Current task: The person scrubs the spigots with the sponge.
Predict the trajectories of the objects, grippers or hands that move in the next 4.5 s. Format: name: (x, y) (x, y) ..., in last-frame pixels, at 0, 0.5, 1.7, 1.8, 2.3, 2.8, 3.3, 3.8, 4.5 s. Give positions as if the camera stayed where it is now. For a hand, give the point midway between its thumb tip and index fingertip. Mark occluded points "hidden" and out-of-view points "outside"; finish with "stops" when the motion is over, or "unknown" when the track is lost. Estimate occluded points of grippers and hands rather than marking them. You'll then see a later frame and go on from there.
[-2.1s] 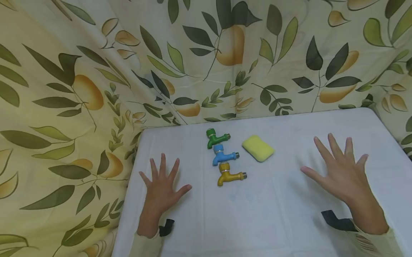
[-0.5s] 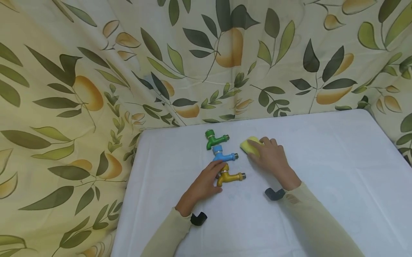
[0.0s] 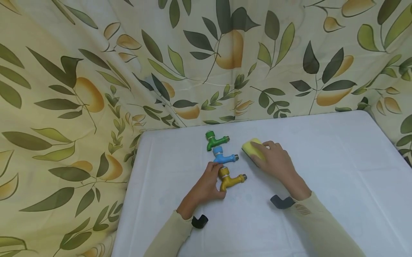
yellow sponge: (256, 151) (253, 156) (238, 169) (243, 161) (243, 163) (244, 173) (253, 161) (245, 167) (253, 160)
yellow spigot: (230, 180) (232, 171) (233, 174) (234, 175) (232, 176) (231, 176) (233, 171) (232, 178) (233, 171)
left hand: (231, 178) (234, 170) (240, 167) stops
right hand: (260, 149) (256, 154) (242, 168) (244, 164) (245, 167) (248, 175) (254, 167) (248, 170) (255, 167)

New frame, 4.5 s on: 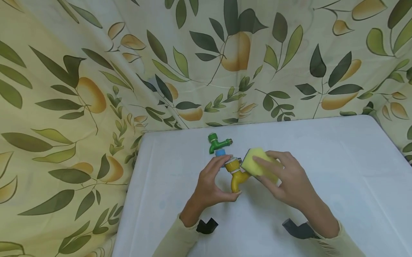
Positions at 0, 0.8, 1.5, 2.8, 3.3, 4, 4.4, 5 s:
yellow sponge: (259, 165) (251, 183) (249, 183) (249, 186) (251, 171) (251, 172) (250, 172) (256, 168)
yellow spigot: (238, 176) (237, 171) (236, 170) (234, 170) (232, 177) (231, 176) (229, 178) (238, 178)
right hand: (260, 172) (256, 184) (254, 183) (252, 185) (254, 178) (253, 175) (255, 169) (259, 166)

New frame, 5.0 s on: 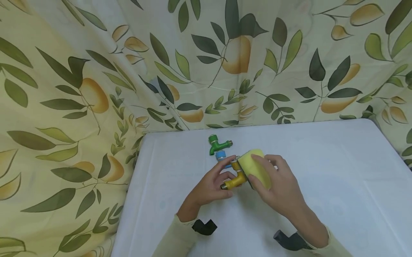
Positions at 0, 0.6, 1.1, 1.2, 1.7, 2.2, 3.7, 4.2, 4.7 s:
yellow sponge: (255, 169) (249, 175) (252, 167) (250, 171) (240, 185) (249, 170) (257, 167) (246, 175) (244, 178)
yellow spigot: (238, 178) (234, 185) (236, 175) (233, 177) (233, 164) (234, 179) (230, 168) (228, 162) (230, 161)
left hand: (243, 174) (240, 176) (238, 172) (237, 171) (236, 172) (237, 175) (230, 161) (231, 160) (230, 164)
right hand: (258, 168) (254, 171) (253, 172) (250, 172) (247, 184) (250, 177) (260, 169) (253, 173) (250, 179)

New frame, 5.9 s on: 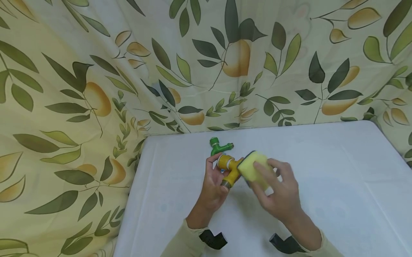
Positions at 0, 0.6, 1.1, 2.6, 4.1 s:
yellow spigot: (232, 170) (236, 175) (239, 187) (239, 182) (230, 167)
left hand: (231, 167) (241, 175) (250, 183) (252, 176) (237, 166)

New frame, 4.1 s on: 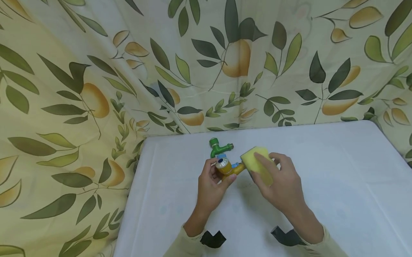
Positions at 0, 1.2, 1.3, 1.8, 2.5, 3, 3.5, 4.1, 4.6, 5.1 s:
yellow sponge: (258, 166) (256, 166) (260, 164) (261, 166) (272, 165) (272, 165) (271, 166) stops
yellow spigot: (230, 168) (230, 173) (231, 173) (230, 176) (233, 183) (236, 184) (236, 185) (232, 184) stops
left hand: (237, 167) (236, 170) (235, 169) (233, 167) (239, 175) (241, 177) (240, 175) (230, 167) (229, 166) (229, 164)
right hand: (260, 166) (261, 163) (263, 164) (266, 167) (276, 164) (276, 165) (276, 166) stops

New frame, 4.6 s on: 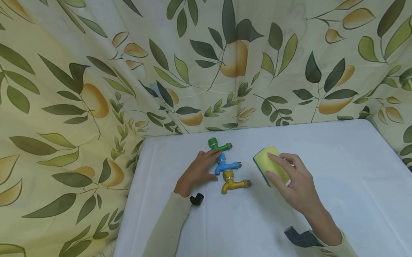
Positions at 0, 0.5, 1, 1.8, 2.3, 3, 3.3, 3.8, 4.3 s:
yellow sponge: (270, 166) (270, 167) (267, 167) (250, 173) (252, 171) (255, 169) (255, 169) (252, 176) (260, 175)
blue spigot: (225, 166) (225, 164) (223, 164) (234, 175) (238, 176) (240, 177) (242, 179) (239, 179) (239, 177)
left hand: (228, 165) (227, 163) (226, 164) (245, 174) (247, 174) stops
right hand: (275, 166) (275, 167) (271, 164) (256, 170) (252, 173) (254, 176) (254, 175) (257, 177) (259, 177)

